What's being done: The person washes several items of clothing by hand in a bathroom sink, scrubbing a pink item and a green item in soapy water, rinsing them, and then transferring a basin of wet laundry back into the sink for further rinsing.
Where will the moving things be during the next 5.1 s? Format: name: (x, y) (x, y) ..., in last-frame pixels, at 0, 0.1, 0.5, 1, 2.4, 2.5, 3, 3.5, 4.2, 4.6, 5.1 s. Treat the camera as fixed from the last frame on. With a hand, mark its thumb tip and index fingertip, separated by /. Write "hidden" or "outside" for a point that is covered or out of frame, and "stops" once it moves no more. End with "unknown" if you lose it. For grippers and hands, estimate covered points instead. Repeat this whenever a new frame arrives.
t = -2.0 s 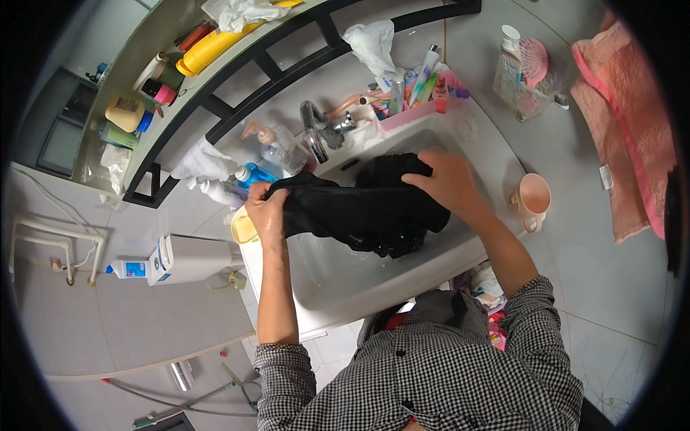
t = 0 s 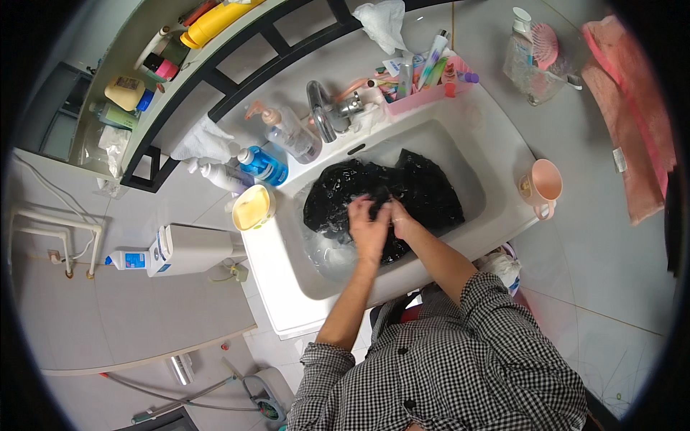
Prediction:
black garment: (379, 196) (378, 197) (370, 208) (371, 208) (370, 208) (364, 206) (372, 200) (274, 158) (339, 218) (287, 164) (347, 202)
left hand: (380, 212)/(368, 207) (405, 209)/(391, 204) (317, 213)/(304, 207) (362, 260)/(355, 254) (363, 238)/(345, 218) (375, 240)/(340, 213) (341, 211)/(325, 198) (199, 149)/(196, 127) (294, 247)/(286, 240) (330, 237)/(316, 217) (351, 248)/(316, 214)
right hand: (373, 197)/(368, 201) (377, 206)/(372, 199) (384, 199)/(391, 183) (394, 219)/(394, 199) (366, 221)/(369, 209) (357, 231)/(359, 221) (352, 228)/(350, 201) (369, 240)/(368, 172) (355, 162)/(344, 149) (221, 151)/(201, 127) (370, 182)/(359, 167)

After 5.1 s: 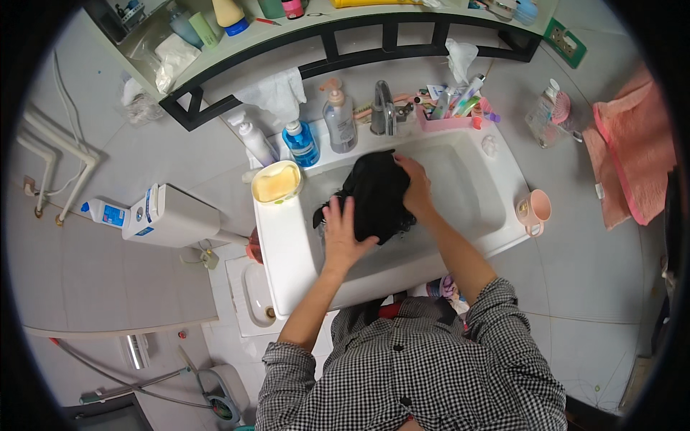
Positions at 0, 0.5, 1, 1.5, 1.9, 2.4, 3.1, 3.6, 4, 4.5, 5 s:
black garment: (375, 196) (381, 206) (377, 213) (378, 207) (388, 186) (343, 177) (340, 245) (348, 243) stops
left hand: (370, 239)/(346, 201) (377, 235)/(375, 194) (372, 235)/(365, 195) (373, 232)/(366, 191) (386, 223)/(352, 175) (341, 189)/(313, 184) (322, 260)/(316, 242) (336, 257)/(327, 241) (338, 257)/(327, 241) (336, 255)/(329, 240) (338, 254)/(337, 239)
right hand: (399, 183)/(394, 167) (397, 214)/(394, 195) (390, 202)/(388, 195) (391, 200)/(388, 188) (402, 166)/(394, 150) (351, 176)/(345, 135) (390, 208)/(396, 201) (395, 217)/(388, 206) (385, 207)/(387, 197) (385, 201)/(387, 196) (365, 216)/(356, 213)

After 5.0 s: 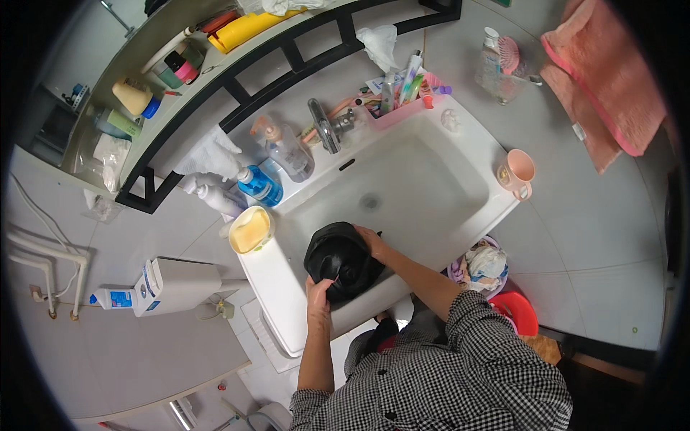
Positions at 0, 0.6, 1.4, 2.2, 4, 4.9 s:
black garment: (342, 260) (342, 256) (329, 255) (327, 255) (323, 254) (386, 219)
left hand: (330, 278)/(326, 264) (332, 273)/(327, 258) (318, 269)/(313, 259) (314, 268)/(315, 260) (319, 263)/(316, 251) (330, 259)/(366, 237)
right hand: (348, 232)/(341, 230) (357, 234)/(350, 218) (339, 226)/(335, 216) (339, 226)/(335, 216) (357, 260)/(352, 230) (382, 237)/(366, 204)

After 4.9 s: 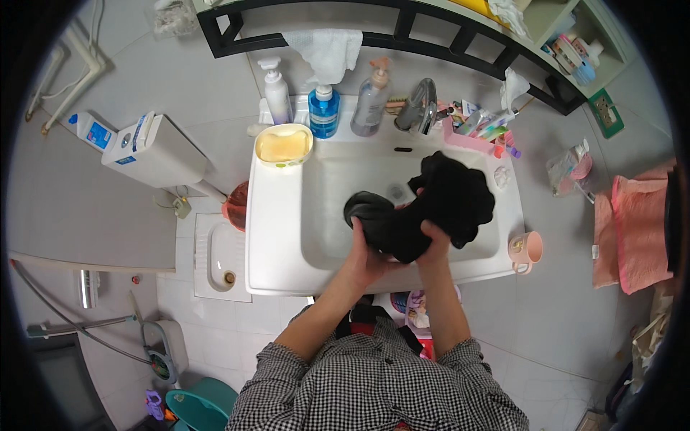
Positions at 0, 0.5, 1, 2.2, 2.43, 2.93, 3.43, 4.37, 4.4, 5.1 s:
black garment: (423, 215) (413, 224) (408, 211) (408, 194) (384, 198) (377, 219) (385, 223) (361, 243) (360, 244) (358, 260)
left hand: (351, 218)/(388, 220) (345, 200)/(372, 188) (354, 189)/(371, 176) (401, 233)/(401, 193) (334, 161)/(350, 156) (369, 212)/(388, 209) (366, 223)/(393, 227) (372, 210)/(383, 228) (371, 212)/(382, 230) (364, 234)/(376, 249)
right hand: (418, 227)/(415, 192) (448, 231)/(431, 208) (472, 228)/(439, 201) (402, 189)/(404, 180) (394, 195)/(398, 182) (375, 236)/(405, 229) (439, 189)/(413, 163) (392, 201)/(408, 194) (390, 201)/(407, 194) (385, 223)/(385, 209)

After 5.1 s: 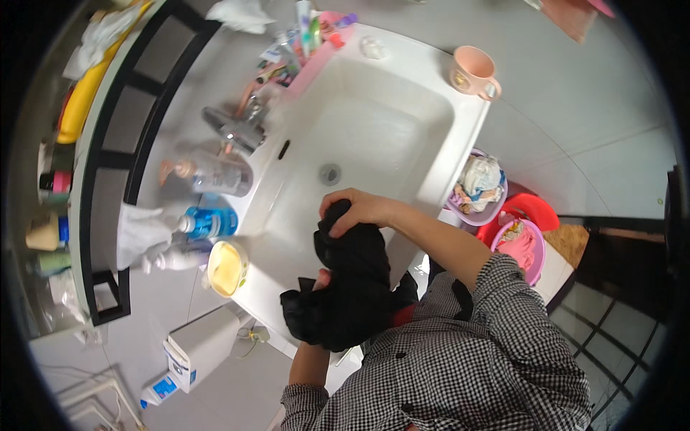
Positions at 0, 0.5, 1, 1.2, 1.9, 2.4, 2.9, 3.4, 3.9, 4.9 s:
black garment: (350, 282) (351, 278) (358, 279) (359, 276) (299, 269) (286, 259) (284, 290) (341, 221) (369, 222) (339, 234)
left hand: (328, 265)/(355, 250) (330, 264)/(343, 239) (350, 265)/(351, 247) (351, 262)/(353, 245) (296, 278)/(309, 255) (265, 269)/(280, 235) (291, 248)/(297, 220) (266, 260)/(279, 231) (369, 302)/(330, 265) (412, 246)/(414, 223)
right hand: (330, 237)/(318, 223) (313, 246)/(308, 230) (312, 249)/(312, 233) (313, 246)/(315, 233) (331, 316)/(298, 301) (327, 312)/(309, 315) (336, 332)/(314, 309) (397, 206)/(390, 175) (379, 180)/(367, 189) (290, 230)/(299, 225)

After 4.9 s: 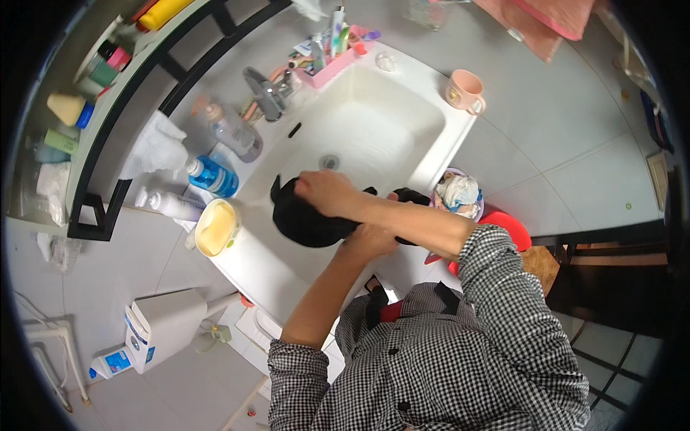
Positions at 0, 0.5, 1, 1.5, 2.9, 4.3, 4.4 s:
black garment: (329, 218) (395, 221) (474, 285) (479, 267) (479, 267) hidden hidden
left hand: (398, 230)/(403, 208) (408, 266)/(424, 252) (494, 274)/(485, 254) (420, 271)/(414, 265) (369, 204)/(360, 202) (372, 192)/(364, 198) (372, 192)/(364, 198)
right hand: (294, 190)/(301, 190) (442, 175)/(431, 170) (502, 289)/(493, 282) (476, 286)/(472, 289) (429, 205)/(427, 200) (395, 160)/(397, 162) (395, 160)/(397, 162)

